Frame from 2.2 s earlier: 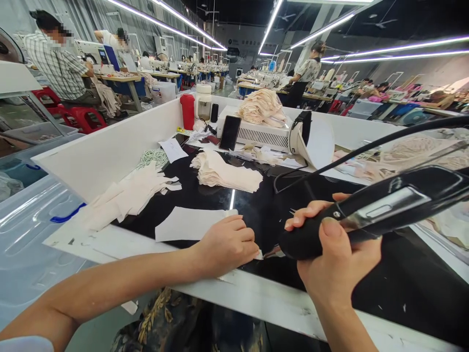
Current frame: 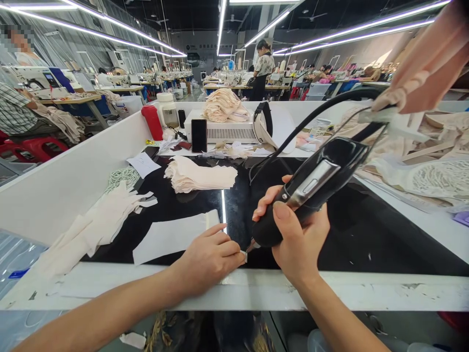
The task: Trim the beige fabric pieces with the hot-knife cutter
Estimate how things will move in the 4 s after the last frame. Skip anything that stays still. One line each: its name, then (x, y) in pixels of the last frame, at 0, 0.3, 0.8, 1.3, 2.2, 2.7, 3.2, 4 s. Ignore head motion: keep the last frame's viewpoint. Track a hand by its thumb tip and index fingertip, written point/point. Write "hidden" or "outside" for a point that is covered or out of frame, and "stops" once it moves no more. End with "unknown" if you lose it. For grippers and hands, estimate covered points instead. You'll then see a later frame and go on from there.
black hot-knife cutter: (311, 188) (308, 190) (318, 195) (321, 185) (321, 175) (320, 170) (319, 179) (305, 168)
beige fabric piece: (185, 235) (184, 235) (184, 235) (191, 234) (207, 227) (207, 225) (206, 225) (206, 229)
left hand: (246, 259)/(242, 258) (244, 258)/(241, 258) (243, 259)/(240, 261) (236, 247)/(235, 249) (244, 243)/(248, 243) (240, 241)/(243, 241) (241, 244)/(244, 241) (245, 248)/(246, 246)
right hand: (271, 200)/(284, 192) (269, 202)/(284, 189) (275, 209)/(287, 191) (283, 195)/(297, 180) (285, 182)/(297, 184) (287, 182)/(296, 184) (289, 183)/(299, 180) (273, 177)/(287, 166)

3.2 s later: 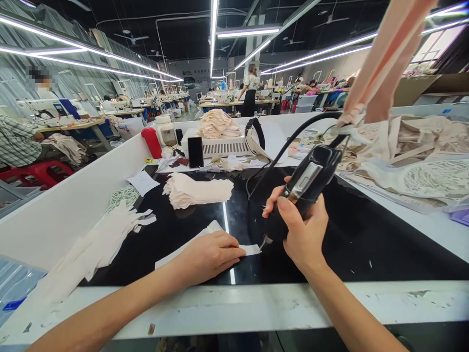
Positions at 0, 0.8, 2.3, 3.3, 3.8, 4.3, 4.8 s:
black hot-knife cutter: (303, 190) (288, 181) (298, 190) (310, 190) (305, 181) (290, 185) (269, 179)
beige fabric piece: (205, 241) (205, 244) (205, 244) (205, 243) (212, 262) (216, 267) (214, 268)
left hand: (240, 259)/(244, 255) (246, 262)/(246, 261) (244, 260)/(247, 260) (244, 261)/(246, 261) (225, 241)/(229, 244) (224, 243)/(223, 244) (232, 258)/(234, 232)
right hand: (276, 195)/(287, 191) (261, 190)/(274, 179) (270, 200)/(280, 186) (276, 198)/(290, 185) (278, 187)/(291, 178) (267, 190)/(277, 185) (249, 186)/(256, 184)

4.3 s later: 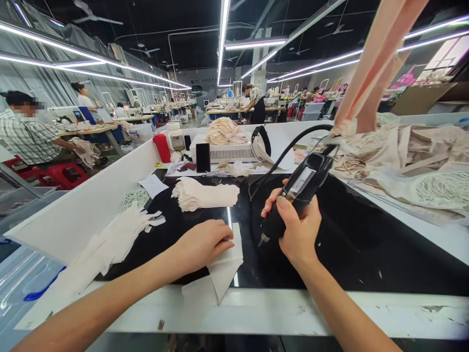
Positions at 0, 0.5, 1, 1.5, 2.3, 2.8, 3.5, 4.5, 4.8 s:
black hot-knife cutter: (297, 191) (276, 185) (269, 185) (268, 186) (271, 181) (269, 184) (267, 185) (271, 188) (270, 189)
beige fabric piece: (223, 270) (220, 271) (220, 272) (218, 273) (219, 275) (219, 275) (219, 275) (213, 277) (213, 277)
left hand: (231, 246)/(230, 247) (238, 262)/(240, 236) (237, 264)/(238, 240) (234, 264)/(238, 241) (237, 262)/(239, 243) (236, 262)/(239, 241) (237, 265)/(238, 241) (233, 264)/(236, 241) (233, 264)/(236, 245)
right hand: (275, 195)/(284, 191) (257, 191)/(264, 189) (250, 191)/(256, 189) (250, 191)/(258, 189) (252, 187)/(263, 181) (249, 189)/(260, 183) (249, 190)/(258, 186) (250, 195)/(260, 192) (249, 195)/(259, 193)

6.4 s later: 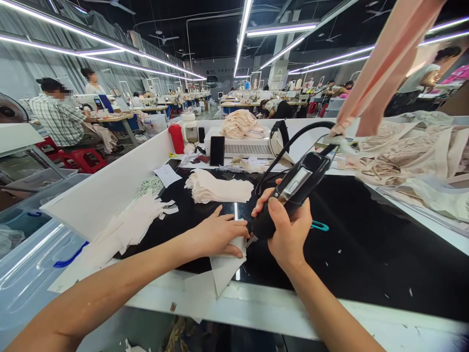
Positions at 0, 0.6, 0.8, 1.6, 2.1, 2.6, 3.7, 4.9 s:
black hot-knife cutter: (291, 191) (290, 191) (291, 192) (290, 196) (297, 196) (299, 197) (301, 200) (330, 204)
beige fabric piece: (221, 269) (220, 269) (221, 270) (220, 270) (222, 269) (223, 265) (225, 263) (235, 262)
left hand: (241, 259)/(248, 242) (243, 257)/(251, 238) (244, 255)/(246, 241) (243, 256)/(244, 242) (231, 267)/(233, 268) (236, 275)/(239, 263) (239, 280)/(241, 263) (240, 244)/(250, 244)
right hand: (267, 197)/(277, 193) (265, 198)/(276, 194) (266, 198)/(276, 195) (265, 201)/(275, 198) (269, 202)/(280, 195) (270, 202)/(282, 191) (271, 207)/(282, 194) (291, 209)/(305, 196)

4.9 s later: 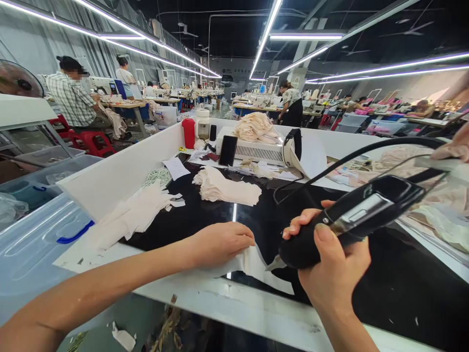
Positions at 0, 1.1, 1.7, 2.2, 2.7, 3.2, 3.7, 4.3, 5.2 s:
black hot-knife cutter: (352, 219) (350, 243) (319, 189) (320, 192) (322, 196) (336, 199) (325, 201) (331, 205) (360, 214)
beige fabric piece: (236, 263) (238, 273) (238, 274) (236, 273) (234, 273) (231, 274) (230, 274) (229, 275) (225, 247)
left hand: (243, 245)/(253, 247) (249, 250)/(251, 253) (249, 253)/(255, 255) (247, 254)/(255, 256) (247, 256)/(254, 257) (251, 260)/(256, 258) (249, 266)/(254, 266) (248, 267)/(253, 269) (255, 261)/(258, 263)
right hand: (310, 218)/(323, 207) (334, 233)/(350, 217) (290, 193)/(304, 184) (290, 194)/(306, 186) (292, 199)/(307, 192) (302, 201)/(317, 192) (294, 203)/(308, 195) (297, 206)/(311, 197) (321, 214)/(338, 205)

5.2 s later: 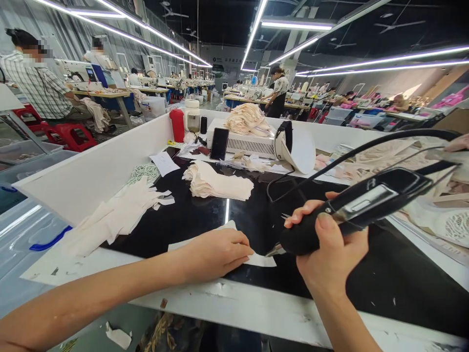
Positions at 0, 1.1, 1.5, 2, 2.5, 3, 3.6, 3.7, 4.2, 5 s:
black hot-knife cutter: (354, 208) (353, 204) (330, 200) (323, 196) (315, 193) (309, 191) (342, 187) (350, 182) stops
beige fabric piece: (217, 244) (211, 245) (210, 245) (211, 243) (211, 242) (211, 242) (223, 253) (223, 251) (215, 247) (221, 180)
left hand: (248, 257)/(251, 258) (249, 276)/(250, 262) (249, 276)/(252, 262) (249, 273)/(252, 261) (248, 273)/(253, 261) (247, 272)/(251, 258) (238, 241)/(237, 243) (236, 237)/(234, 241) (235, 207)/(237, 202) (205, 158)/(210, 154)
right hand: (314, 209)/(330, 199) (313, 204)/(325, 196) (294, 201)/(306, 194) (290, 197)/(302, 190) (285, 194)/(296, 190) (279, 192)/(290, 191) (325, 210)/(371, 192) (326, 227)/(348, 219) (221, 243)/(216, 238) (239, 177)/(242, 175)

